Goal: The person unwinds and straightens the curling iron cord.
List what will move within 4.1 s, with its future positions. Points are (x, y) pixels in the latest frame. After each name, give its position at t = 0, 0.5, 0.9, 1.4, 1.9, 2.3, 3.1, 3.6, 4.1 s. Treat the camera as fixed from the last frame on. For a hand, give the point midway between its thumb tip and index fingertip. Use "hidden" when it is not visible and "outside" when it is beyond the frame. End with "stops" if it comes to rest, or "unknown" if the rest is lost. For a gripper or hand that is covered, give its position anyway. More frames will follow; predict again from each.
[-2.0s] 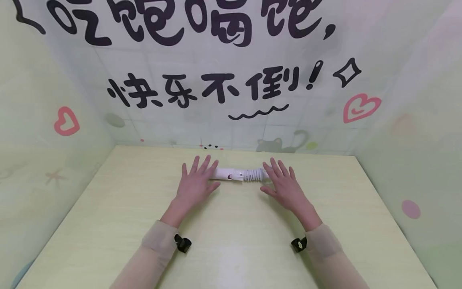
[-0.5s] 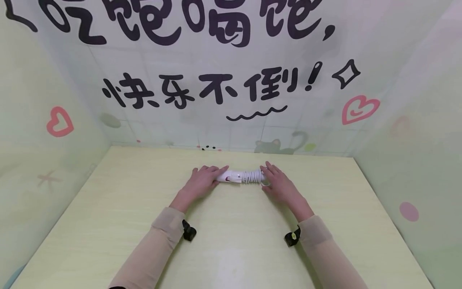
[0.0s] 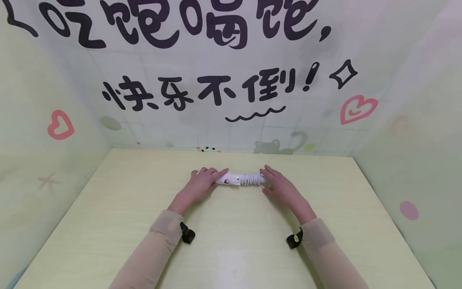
left hand: (217, 176) (218, 177) (217, 180) (217, 182) (213, 184) (214, 182) (213, 185) (212, 186) (209, 187)
right hand: (256, 179) (257, 178) (260, 177) (263, 178) (264, 177) stops

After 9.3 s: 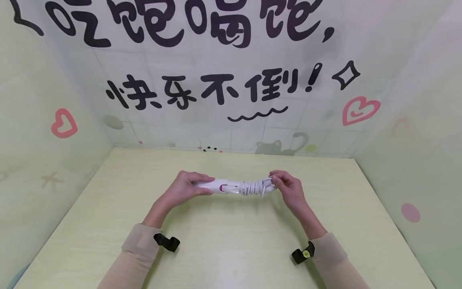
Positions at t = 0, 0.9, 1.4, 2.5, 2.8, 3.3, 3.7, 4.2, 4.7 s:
white curling iron with cord: (230, 187) (230, 188) (230, 186) (230, 176) (230, 176) (228, 175) (227, 176) (225, 178) (226, 185)
right hand: (265, 179) (264, 179) (265, 173) (255, 182) (254, 181) (257, 187) (267, 183) (271, 180) (270, 188)

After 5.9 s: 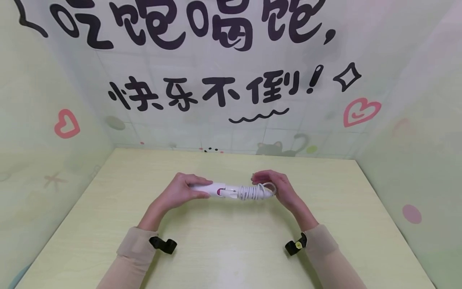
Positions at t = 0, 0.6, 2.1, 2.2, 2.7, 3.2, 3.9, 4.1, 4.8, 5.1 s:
white curling iron with cord: (229, 191) (229, 192) (219, 190) (219, 188) (217, 186) (216, 186) (216, 187) (215, 185) (214, 187) (214, 189)
left hand: (204, 191) (204, 190) (195, 189) (194, 188) (192, 187) (192, 186) stops
right hand: (255, 174) (257, 177) (281, 182) (284, 181) (285, 178) (286, 181) (259, 176) (256, 179) (256, 188) (261, 187)

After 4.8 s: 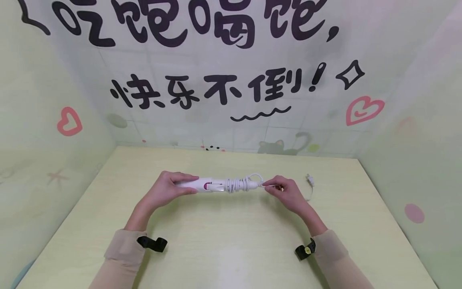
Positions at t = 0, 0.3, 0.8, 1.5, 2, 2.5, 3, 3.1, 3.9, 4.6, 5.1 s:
white curling iron with cord: (216, 185) (215, 187) (212, 186) (210, 187) (211, 188) (212, 189) (212, 189) (212, 189) (213, 188) (212, 191) (206, 186)
right hand: (258, 187) (262, 185) (274, 180) (287, 181) (287, 182) (272, 172) (259, 172) (259, 172) (260, 179) (264, 182) (274, 181)

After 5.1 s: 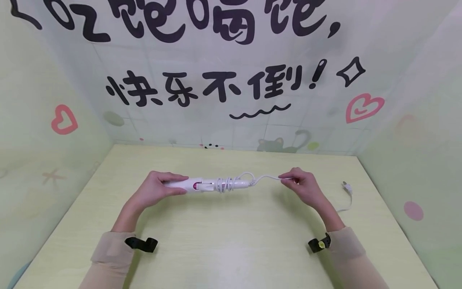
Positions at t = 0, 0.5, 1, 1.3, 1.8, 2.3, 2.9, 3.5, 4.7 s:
white curling iron with cord: (205, 185) (204, 185) (204, 184) (204, 185) (206, 188) (207, 188) (207, 189) (199, 185) (195, 183)
left hand: (180, 186) (179, 184) (179, 184) (179, 185) (181, 187) (182, 188) (182, 189) (174, 185) (171, 183)
right hand: (274, 179) (277, 180) (278, 174) (274, 166) (254, 165) (245, 172) (248, 177) (257, 178) (270, 176)

